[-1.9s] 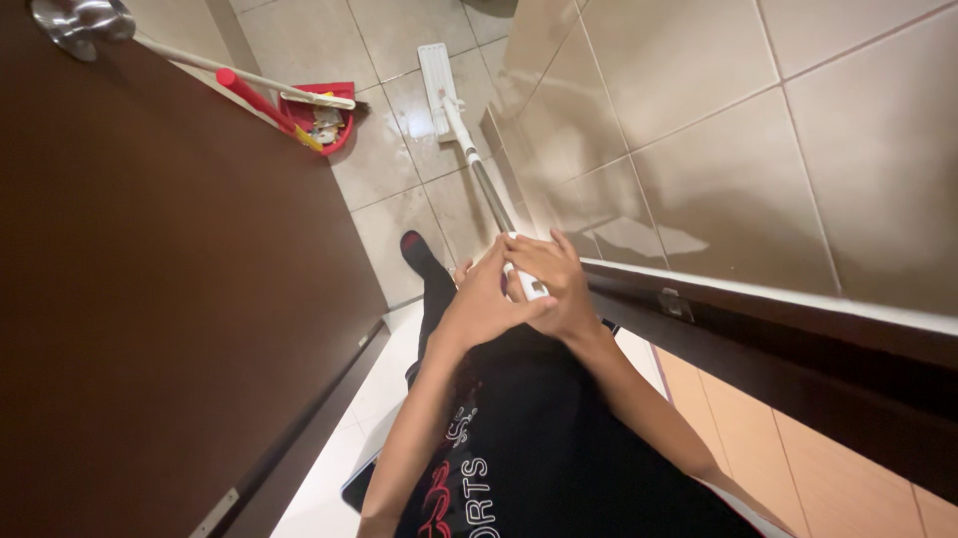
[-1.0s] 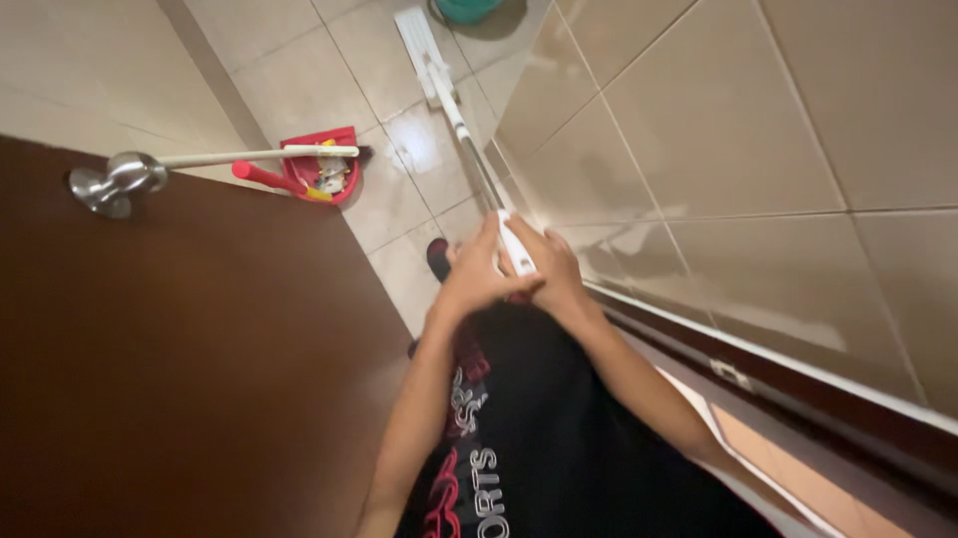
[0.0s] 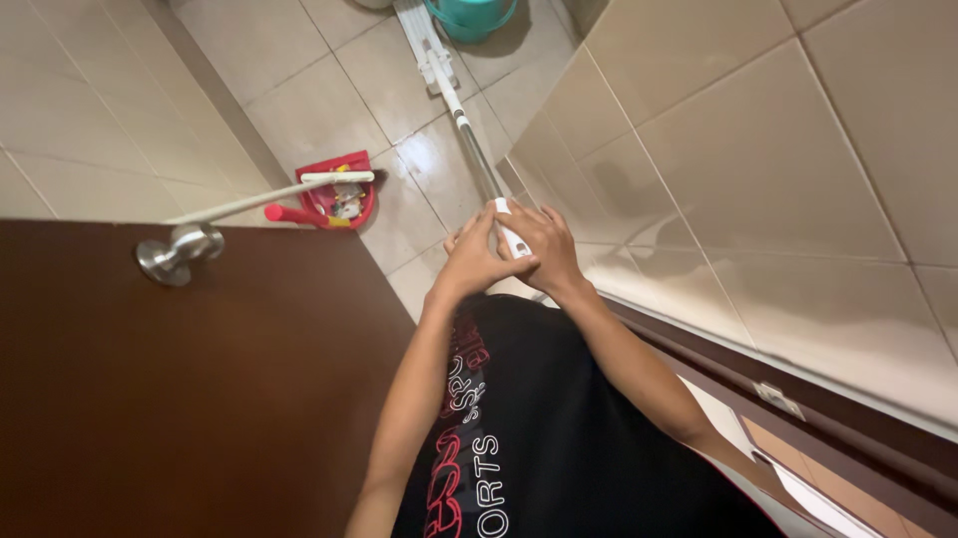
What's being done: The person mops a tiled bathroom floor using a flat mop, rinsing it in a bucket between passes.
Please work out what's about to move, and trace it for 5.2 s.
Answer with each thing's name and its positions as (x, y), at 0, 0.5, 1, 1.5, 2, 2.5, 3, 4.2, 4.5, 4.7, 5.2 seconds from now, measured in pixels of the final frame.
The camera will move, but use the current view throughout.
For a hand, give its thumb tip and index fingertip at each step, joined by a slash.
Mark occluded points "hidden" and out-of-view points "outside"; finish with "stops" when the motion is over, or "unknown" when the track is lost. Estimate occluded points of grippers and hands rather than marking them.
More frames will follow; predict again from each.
white flat mop with metal pole: (463, 123) (460, 137) (463, 139) (465, 142) (465, 127) (472, 104) (470, 106) (466, 129) (466, 126) (461, 126) (461, 108)
left hand: (535, 268)/(496, 203) (541, 268)/(507, 214) (541, 267)/(496, 217) (545, 266)/(499, 211) (539, 261)/(499, 204) (539, 250)/(508, 192) (540, 249)/(502, 185) (538, 268)/(492, 208) (541, 261)/(492, 204) (537, 256)/(498, 203) (540, 248)/(502, 198)
right hand: (502, 241)/(499, 215) (507, 249)/(504, 224) (506, 244)/(504, 218) (505, 238)/(503, 213) (502, 240)/(504, 209) (506, 228)/(513, 188) (504, 222)/(508, 191) (501, 239)/(497, 208) (497, 238)/(498, 204) (497, 234)/(499, 203) (497, 223)/(502, 192)

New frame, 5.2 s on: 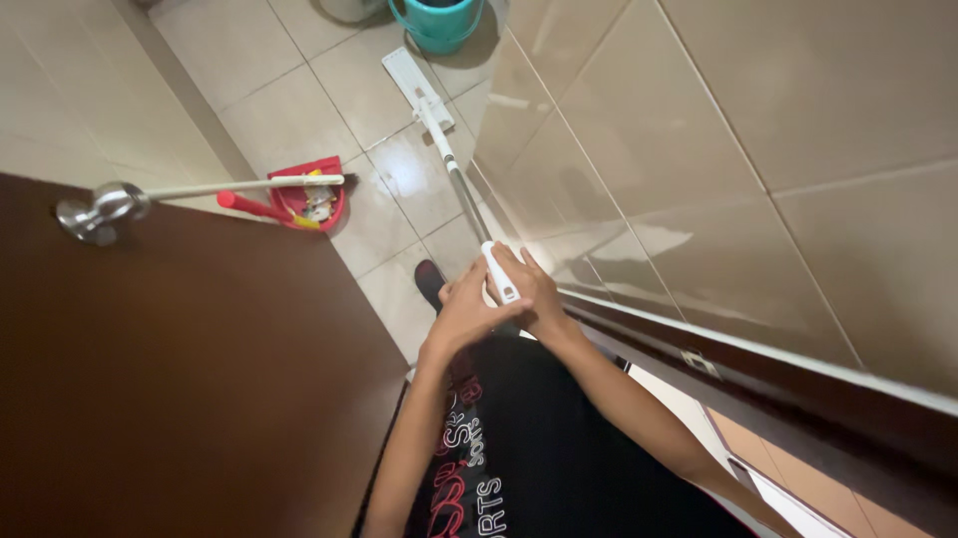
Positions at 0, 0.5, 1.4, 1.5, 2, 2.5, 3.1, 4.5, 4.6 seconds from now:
white flat mop with metal pole: (452, 166) (461, 155) (458, 166) (457, 174) (451, 187) (455, 188) (448, 174) (453, 166) (449, 165)
left hand: (531, 311)/(493, 253) (528, 296)/(496, 237) (526, 297)/(495, 242) (525, 305)/(494, 249) (525, 319)/(496, 269) (524, 318)/(482, 260) (520, 312)/(477, 251) (513, 309)/(473, 240) (514, 308)/(473, 241)
right hand: (488, 280)/(492, 248) (488, 261)/(497, 233) (489, 273)/(484, 245) (488, 280)/(484, 254) (489, 295)/(484, 267) (487, 290)/(484, 263) (483, 289)/(480, 256) stops

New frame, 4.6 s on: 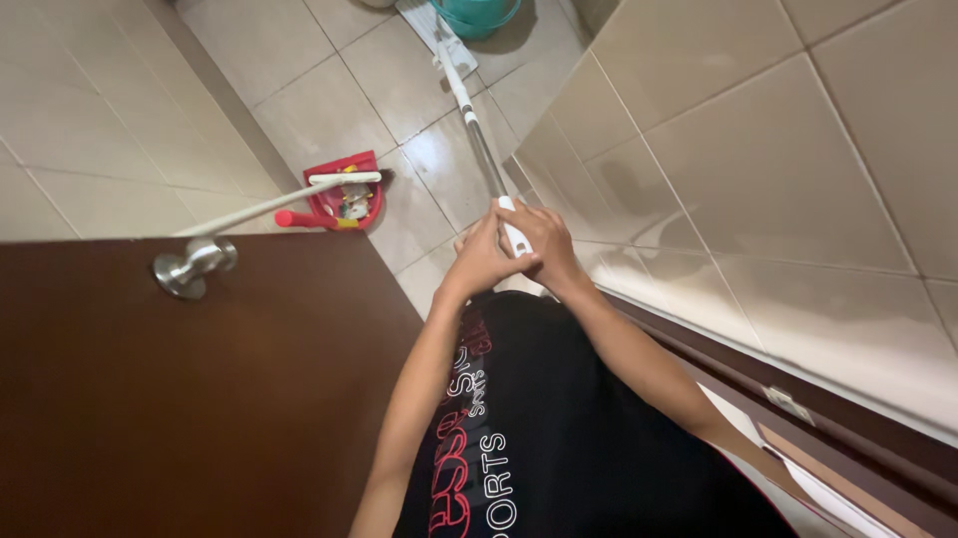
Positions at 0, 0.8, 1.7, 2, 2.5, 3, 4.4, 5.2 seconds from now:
white flat mop with metal pole: (470, 118) (460, 145) (452, 137) (447, 133) (426, 105) (374, 64) outside (372, 122)
left hand: (538, 264)/(496, 200) (542, 284)/(516, 210) (545, 263)/(508, 208) (549, 252)/(498, 202) (531, 213)/(472, 179) (483, 156)/(434, 134) (426, 77)/(365, 59) (516, 226)/(469, 178)
right hand: (502, 238)/(500, 209) (502, 247)/(502, 233) (514, 259)/(501, 229) (509, 248)/(497, 224) (484, 199)/(478, 177) (438, 148)/(436, 127) (374, 78)/(374, 59) (451, 207)/(456, 185)

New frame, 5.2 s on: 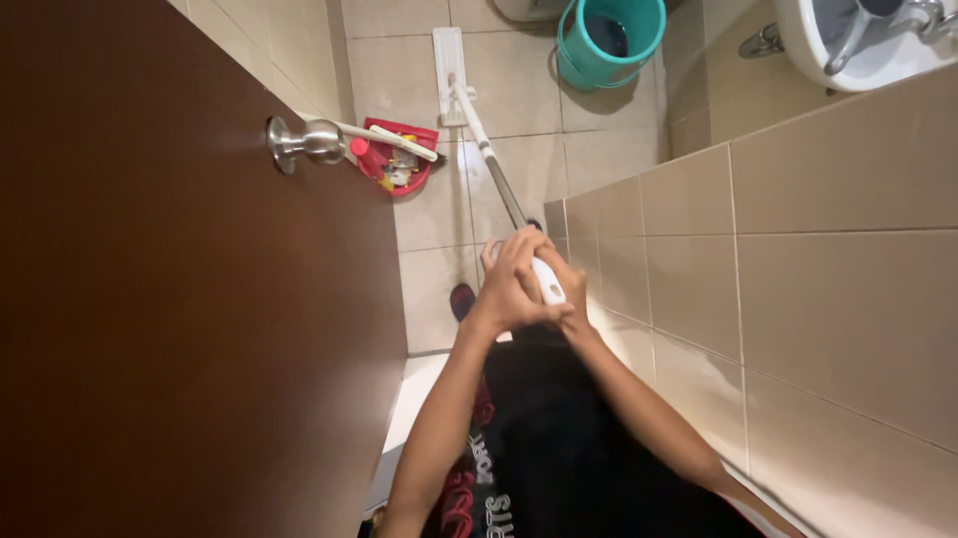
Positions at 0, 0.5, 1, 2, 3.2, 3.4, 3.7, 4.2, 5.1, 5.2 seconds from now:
white flat mop with metal pole: (488, 154) (488, 165) (484, 115) (477, 26) (454, 122) (461, 135) (457, 149) (447, 162) (446, 70) (442, 51)
left hand: (571, 316)/(549, 249) (552, 327)/(533, 260) (543, 278)/(526, 209) (543, 165)/(519, 105) (528, 261)/(513, 204) (535, 287)/(523, 229) (535, 299)/(526, 242) (519, 310)/(500, 231) (517, 207)/(471, 143) (517, 182)/(469, 123)
right hand: (517, 266)/(530, 247) (512, 284)/(518, 264) (509, 233)/(513, 209) (511, 142)/(506, 108) (496, 231)/(496, 204) (503, 253)/(505, 228) (497, 256)/(503, 241) (483, 274)/(481, 242) (475, 192)/(482, 154) (478, 174)/(480, 134)

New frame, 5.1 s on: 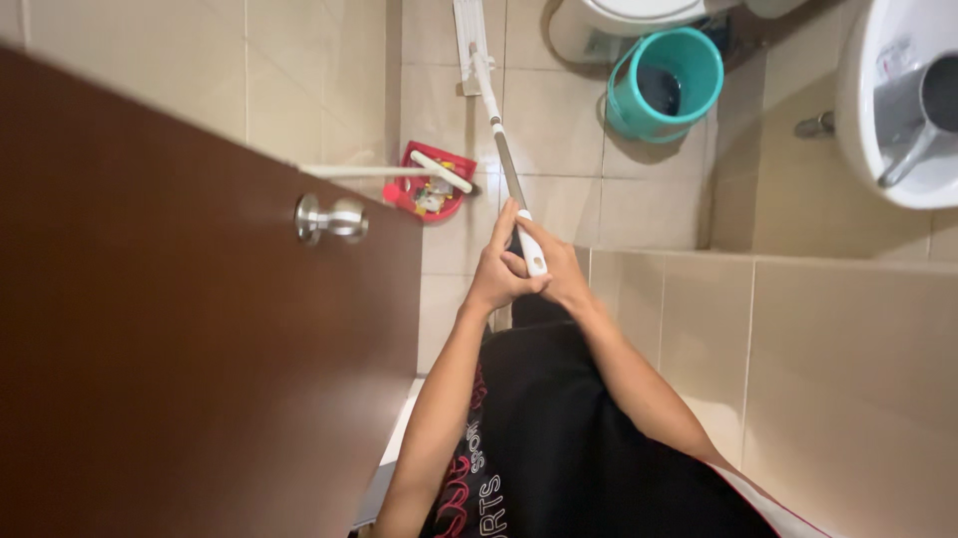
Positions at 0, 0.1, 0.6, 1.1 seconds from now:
white flat mop with metal pole: (497, 129) (497, 110) (506, 50) (502, 72)
left hand: (547, 279)/(511, 202) (552, 255)/(512, 183) (568, 187)/(542, 133) (585, 192)/(568, 193)
right hand: (506, 257)/(520, 217) (513, 241)/(522, 199) (538, 179)/(534, 143) (539, 191)/(531, 164)

